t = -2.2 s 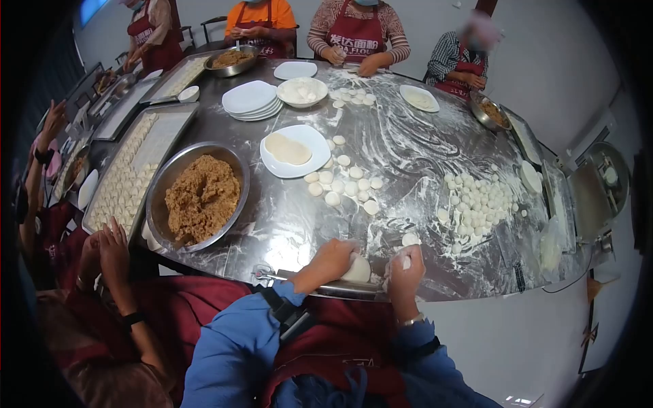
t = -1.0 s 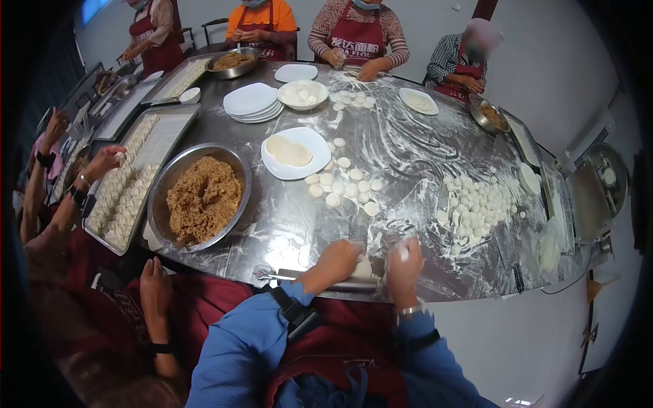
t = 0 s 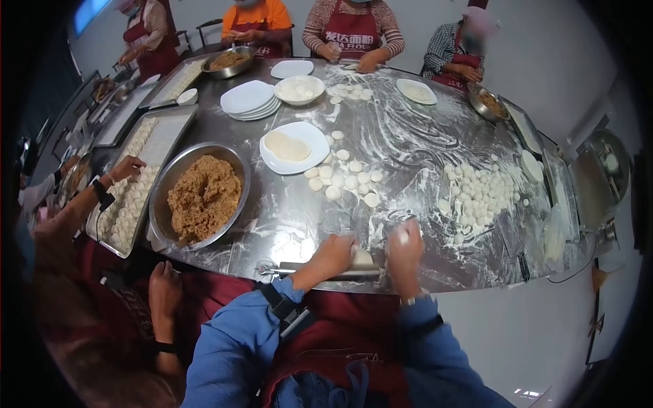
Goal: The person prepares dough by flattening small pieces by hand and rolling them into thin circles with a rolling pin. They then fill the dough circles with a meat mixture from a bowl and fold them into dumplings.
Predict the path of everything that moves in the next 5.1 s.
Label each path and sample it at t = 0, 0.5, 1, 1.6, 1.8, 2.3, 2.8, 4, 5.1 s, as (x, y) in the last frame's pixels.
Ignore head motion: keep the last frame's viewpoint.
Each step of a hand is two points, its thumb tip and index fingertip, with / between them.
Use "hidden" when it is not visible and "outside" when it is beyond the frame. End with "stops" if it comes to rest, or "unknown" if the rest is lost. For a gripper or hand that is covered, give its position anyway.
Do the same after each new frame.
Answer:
round dough wrapper: (360, 259) (327, 180) (311, 153) stops
round dough wrapper: (412, 232) (412, 232) (412, 232) (333, 243) (338, 248) (369, 245) (365, 252) (363, 253) (357, 259)
left hand: (352, 246)/(354, 243) (301, 169)/(300, 165) (366, 283)/(372, 264) (334, 244)/(334, 227) (332, 251)/(337, 235) (368, 248)/(370, 244) (364, 250)/(363, 246) (359, 242)/(358, 238) (360, 240)/(358, 238)
right hand: (393, 233)/(399, 232) (396, 248)/(401, 246) (418, 232)/(422, 220) (392, 238)/(389, 235) (392, 241)/(390, 237) (387, 210)/(388, 210) (390, 224)/(394, 223) (391, 223)/(396, 222) (397, 248)/(401, 246)

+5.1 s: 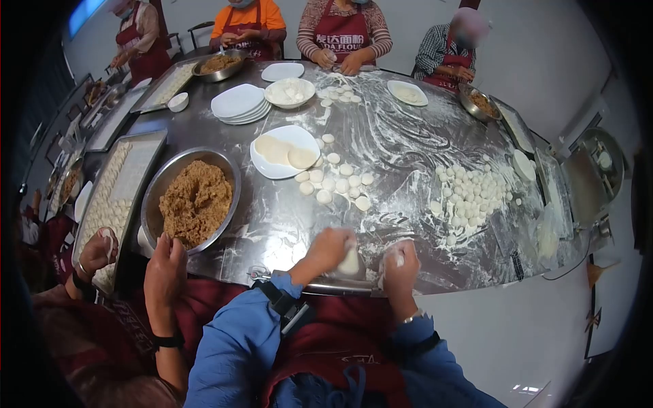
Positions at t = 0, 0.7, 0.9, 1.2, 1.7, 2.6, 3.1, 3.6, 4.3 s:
steel rolling pin: (329, 287) (323, 272) (325, 271) (323, 265) (322, 263) (322, 266) (323, 270) (325, 284) (331, 285)
round dough wrapper: (349, 262) (348, 258) (354, 258) (346, 273) (348, 269) (346, 275) (347, 278) (339, 263) (280, 157)
left hand: (352, 243)/(350, 241) (352, 251)/(348, 248) (353, 251)/(351, 248) (354, 249)/(355, 247) (351, 245)/(353, 242) (352, 247)/(354, 244) (355, 252)/(357, 248) (343, 257)/(345, 247) (331, 237)/(333, 232)
right hand: (389, 251)/(392, 249) (382, 226)/(385, 224) (382, 228)/(386, 225) (380, 217)/(384, 214) (376, 210)/(381, 208) (378, 214)/(383, 212) (382, 227)/(387, 224) (389, 254)/(391, 250) (388, 250)/(390, 246)

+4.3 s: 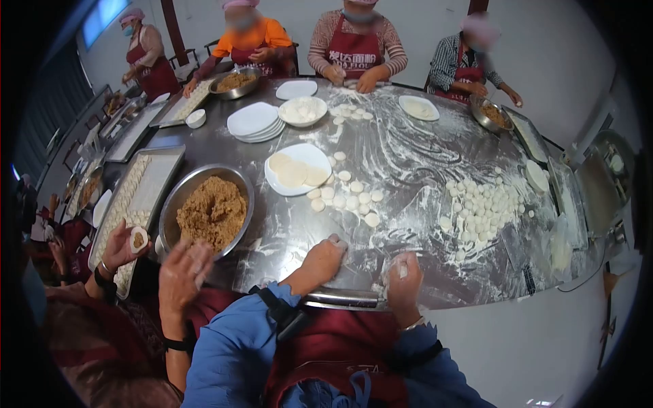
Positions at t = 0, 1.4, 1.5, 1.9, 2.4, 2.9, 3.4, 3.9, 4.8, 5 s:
steel rolling pin: (337, 298) (327, 276) (330, 284) (331, 288) (333, 297) (330, 290) (328, 279) (329, 283) (328, 289) (330, 297)
round dough wrapper: (336, 242) (366, 266) (367, 272) (369, 274) (363, 280) (366, 278) (365, 273) (369, 275) (363, 276) (331, 213)
left hand: (340, 252)/(342, 248) (359, 260)/(357, 257) (359, 266)/(358, 261) (359, 267)/(359, 265) (356, 267)/(355, 264) (353, 272)/(357, 270) (362, 260)/(364, 259) (364, 266)/(367, 263) (353, 274)/(355, 266) (313, 205)/(310, 198)
right hand: (393, 266)/(396, 262) (382, 230)/(388, 226) (385, 242)/(391, 239) (388, 247)/(393, 246) (394, 256)/(399, 254) (391, 254)/(398, 251) (386, 233)/(390, 231) (385, 236)/(391, 233) (393, 255)/(396, 253) (395, 268)/(398, 266)

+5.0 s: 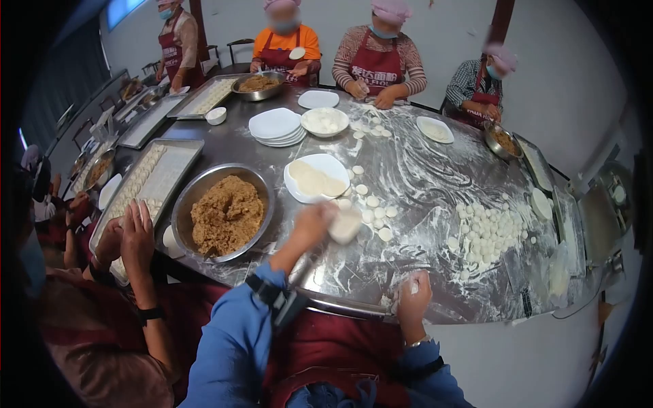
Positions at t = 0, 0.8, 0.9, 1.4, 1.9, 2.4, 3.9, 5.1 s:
round dough wrapper: (345, 224) (309, 159) stops
bunch of small dough discs: (369, 212) (369, 212) (369, 212) (370, 202) (377, 189) (376, 141) stops
small dough piece: hidden hidden hidden hidden hidden hidden (407, 243) (358, 217)
small dough piece: hidden (390, 228) (403, 232) (431, 256) (443, 270) (442, 274) hidden (342, 240)
left hand: (333, 215)/(330, 207) (330, 250)/(326, 225) (332, 242)/(322, 215) (375, 207)/(367, 183) (392, 222)/(394, 196) (397, 250)/(394, 233) (398, 259)/(407, 238) (431, 273)/(443, 254)
right hand: (406, 282)/(409, 280) (389, 231)/(388, 220) (401, 233)/(403, 222) (434, 258)/(436, 248) (446, 269)/(450, 261) (446, 276)/(448, 264) (421, 249)/(422, 238) (492, 255)/(501, 246)

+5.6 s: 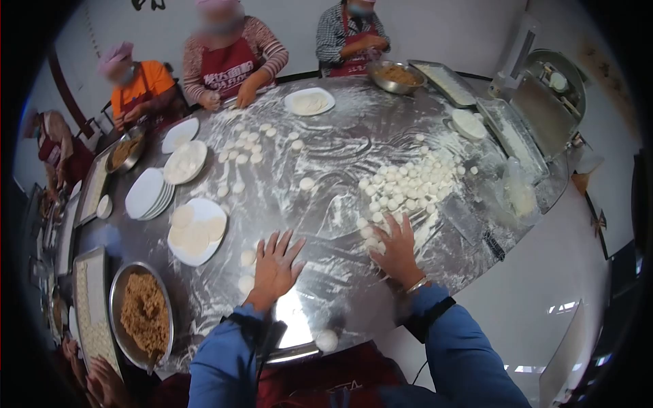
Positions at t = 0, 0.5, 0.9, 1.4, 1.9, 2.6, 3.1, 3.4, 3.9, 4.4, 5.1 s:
steel rolling pin: (282, 356) (282, 356) (282, 356) (282, 356) (282, 356) (282, 356) (270, 355) (219, 306) (190, 305) (193, 316) (193, 316)
small dough piece: hidden hidden hidden (297, 338) (205, 353) stops
small dough piece: hidden hidden hidden hidden hidden (274, 345) (273, 359) (264, 366) (246, 368) (253, 370) (264, 372)
left hand: (302, 264)/(302, 239) (303, 292)/(307, 268) (313, 282)/(314, 272) (318, 289)/(316, 261) (279, 281)/(273, 252) (286, 289)/(286, 264) (294, 360)/(292, 339) (226, 305)/(205, 286) (198, 311)/(175, 289) (293, 295)/(275, 264) (286, 300)/(281, 276)
right hand: (371, 251)/(372, 227) (345, 292)/(342, 265) (329, 307)/(321, 288) (327, 315)/(331, 293) (318, 309)/(316, 292) (317, 308)/(316, 292) (333, 308)/(334, 294) (331, 309)/(329, 294) (314, 315)/(309, 302) (311, 326)/(309, 309) (310, 325)/(308, 310)

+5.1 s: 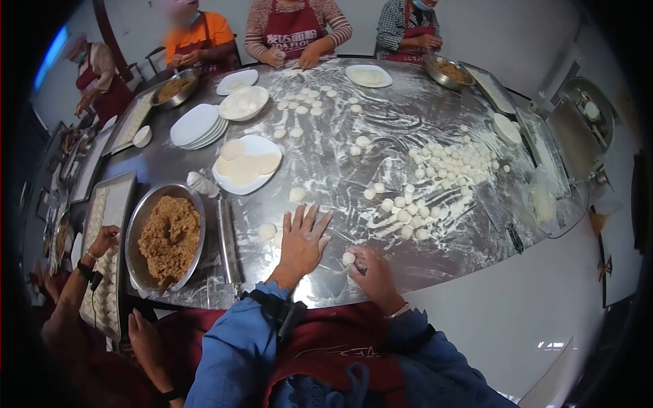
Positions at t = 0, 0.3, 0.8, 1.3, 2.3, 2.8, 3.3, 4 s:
small dough piece: (349, 258) (255, 263) stops
small dough piece: hidden hidden (355, 254) (316, 270) (269, 250) stops
small dough piece: hidden hidden hidden hidden (333, 268) (296, 257) stops
small dough piece: hidden hidden hidden hidden hidden (418, 219) (348, 263) (288, 263)
left hand: (329, 239)/(330, 214) (371, 235)/(375, 202) (339, 242)/(340, 218) (331, 238)/(333, 216) (334, 243)/(336, 218) (378, 250)/(383, 223) (348, 237)/(351, 210) (346, 241)/(346, 212)
right hand: (349, 268)/(351, 251) (372, 261)/(375, 244) (369, 263)/(369, 248) (339, 278)/(336, 262) (344, 268)/(346, 255) (416, 226)/(422, 216) (358, 260)/(354, 252) (356, 262)/(360, 251)

